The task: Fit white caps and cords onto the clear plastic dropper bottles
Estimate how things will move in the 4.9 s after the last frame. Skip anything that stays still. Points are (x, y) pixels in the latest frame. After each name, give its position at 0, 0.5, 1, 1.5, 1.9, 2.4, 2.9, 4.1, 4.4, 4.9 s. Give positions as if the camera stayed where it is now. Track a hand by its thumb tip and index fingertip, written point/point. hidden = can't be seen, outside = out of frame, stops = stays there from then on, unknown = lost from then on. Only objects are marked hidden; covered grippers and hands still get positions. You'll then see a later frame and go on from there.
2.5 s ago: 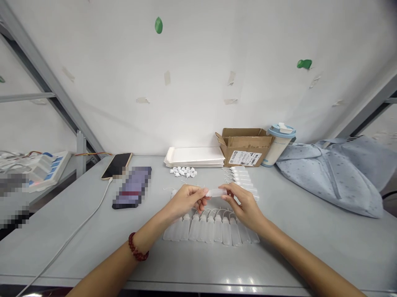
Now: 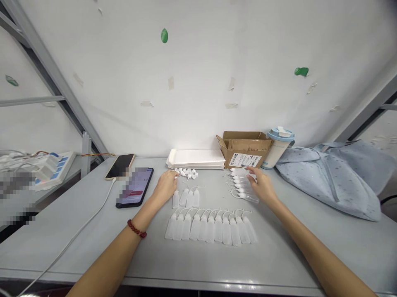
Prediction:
clear plastic dropper bottle: (196, 198) (196, 198) (206, 191) (221, 186) (211, 194) (216, 198) (216, 197) (217, 196) (216, 196) (214, 191)
small white cap: (177, 174) (189, 180) (194, 183) (203, 188) (204, 189) (209, 195) (208, 194) (209, 194) (208, 194) (205, 189)
left hand: (176, 179)/(181, 177) (193, 181)/(189, 178) (198, 184)/(195, 181) (205, 189)/(205, 185) (207, 188)/(206, 186) (210, 194)/(210, 195) (210, 196)/(210, 192) (210, 189)/(211, 199) (210, 190)/(209, 203) (207, 185)/(207, 197)
right hand: (249, 175)/(245, 168) (209, 198)/(200, 196) (209, 195)/(204, 200) (222, 194)/(218, 195) (221, 205)/(214, 208) (223, 200)/(221, 203) (221, 196)/(220, 199) (221, 193)/(223, 197) (221, 193)/(222, 196) (220, 194)/(217, 189)

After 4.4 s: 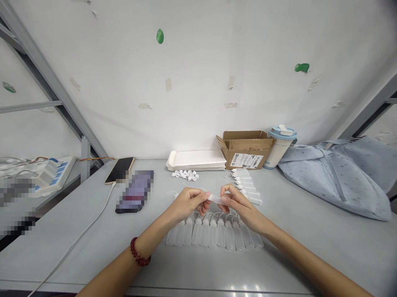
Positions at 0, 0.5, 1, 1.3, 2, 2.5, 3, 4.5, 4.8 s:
clear plastic dropper bottle: (217, 199) (215, 193) (216, 194) (216, 194) (219, 195) (219, 197) (219, 194) (242, 172) (240, 171)
small white cap: (210, 197) (206, 192) (208, 194) (207, 195) (210, 196) (212, 198) (210, 193) (235, 171) (233, 171)
left hand: (211, 192)/(211, 206) (207, 188)/(208, 200) (211, 196)/(212, 197) (208, 188)/(210, 202) (212, 196)/(211, 205) (214, 200)/(212, 207) (209, 192)/(211, 201) (172, 181)/(177, 181) (175, 181)/(177, 179)
right hand: (222, 196)/(224, 199) (222, 196)/(219, 191) (224, 192)/(220, 196) (223, 193)/(218, 190) (224, 194)/(220, 192) (225, 191)/(228, 202) (226, 187)/(227, 197) (249, 173)/(250, 176) (246, 172)/(247, 172)

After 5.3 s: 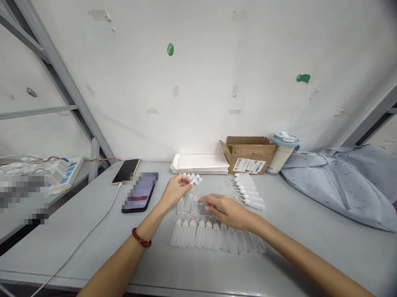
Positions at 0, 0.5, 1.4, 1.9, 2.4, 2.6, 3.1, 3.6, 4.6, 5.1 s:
clear plastic dropper bottle: (194, 205) (196, 205) (216, 198) (216, 201) (220, 202) stops
small white cap: (190, 183) (192, 182) (208, 192) (212, 195) (213, 199) (215, 199) (213, 203) (213, 202) stops
left hand: (193, 185)/(190, 183) (194, 185)/(191, 183) (209, 194)/(206, 189) (212, 197)/(210, 192) (214, 202)/(212, 195) (214, 198)/(213, 197) (214, 196)/(211, 213) (217, 207)/(215, 202) (218, 205)/(217, 203) (218, 199)/(214, 210)
right hand: (208, 207)/(198, 203) (199, 205)/(197, 213) (220, 207)/(215, 211) (222, 210)/(220, 214) (226, 198)/(226, 200) (226, 198)/(225, 199) (222, 198)/(223, 202) (222, 197)/(224, 202) stops

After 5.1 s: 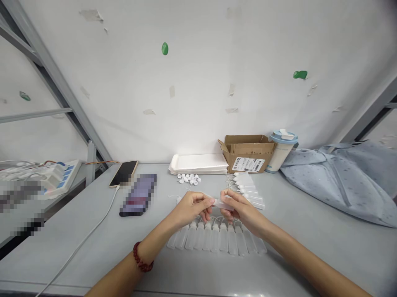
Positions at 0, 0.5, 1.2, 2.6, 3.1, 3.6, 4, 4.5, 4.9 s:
clear plastic dropper bottle: (221, 204) (218, 198) (218, 199) (219, 203) (241, 173) stops
small white cap: (215, 202) (210, 197) (210, 198) (211, 203) (234, 171) (236, 174) stops
left hand: (217, 200)/(213, 211) (211, 195)/(209, 206) (214, 197)/(214, 205) (212, 204)/(209, 213) (182, 185)/(186, 181) (181, 186)/(187, 183) (182, 186)/(187, 185) (181, 187)/(186, 186) (184, 188)/(187, 183)
right hand: (222, 195)/(224, 202) (220, 202)/(216, 200) (221, 198)/(217, 201) (221, 197)/(232, 210) (242, 175)/(238, 171) (247, 174)/(242, 170) (249, 173)/(245, 172) (250, 172)/(246, 167) (241, 176)/(237, 173)

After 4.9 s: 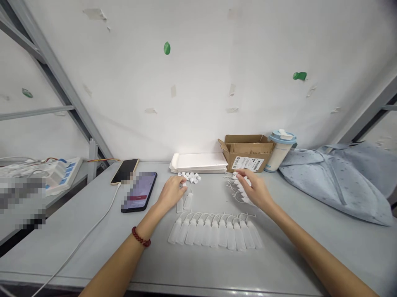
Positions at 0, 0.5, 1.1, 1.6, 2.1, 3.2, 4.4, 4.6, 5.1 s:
clear plastic dropper bottle: (188, 201) (188, 201) (192, 204) (203, 188) (219, 190) (214, 199) (214, 189) (215, 188) (213, 193)
small white cap: (184, 184) (186, 182) (187, 181) (188, 178) (196, 190) (206, 192) (207, 191) (203, 188) (206, 189)
left hand: (184, 186)/(187, 182) (188, 184)/(187, 181) (188, 183)/(190, 182) (189, 180)/(190, 178) (198, 192)/(200, 189) (209, 195)/(212, 191) (209, 193)/(211, 188) (207, 189)/(207, 186) (207, 187)/(209, 191)
right hand: (240, 175)/(236, 172) (195, 205)/(187, 207) (197, 202)/(188, 207) (205, 194)/(199, 196) (219, 197)/(217, 200) (216, 203)/(214, 196) (219, 193)/(214, 186) (220, 193)/(215, 186) (219, 199)/(210, 190)

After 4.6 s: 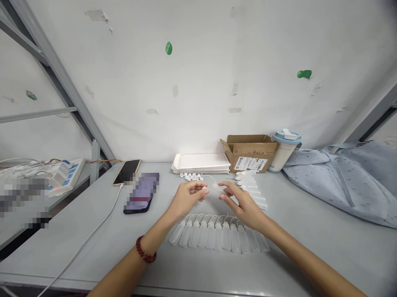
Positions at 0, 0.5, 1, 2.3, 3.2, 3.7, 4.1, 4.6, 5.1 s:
clear plastic dropper bottle: (218, 189) (216, 194) (216, 198) (218, 199) (218, 194) (218, 196) (219, 198) (220, 196) (221, 202)
small white cap: (205, 189) (208, 190) (208, 195) (210, 197) (210, 193) (211, 195) (213, 196) (212, 195) (214, 201)
left hand: (210, 190)/(209, 187) (210, 188)/(212, 192) (211, 193)/(210, 199) (213, 193)/(208, 207) (211, 189)/(212, 203) (214, 195)/(212, 205) (215, 198)/(215, 202) (215, 193)/(210, 211) (218, 204)/(213, 215)
right hand: (223, 194)/(217, 187) (222, 200)/(212, 191) (224, 202)/(212, 196) (223, 193)/(221, 196) (222, 194)/(219, 193) (222, 194)/(221, 203) (222, 191)/(228, 204) (222, 196)/(217, 197) (223, 195)/(232, 208)

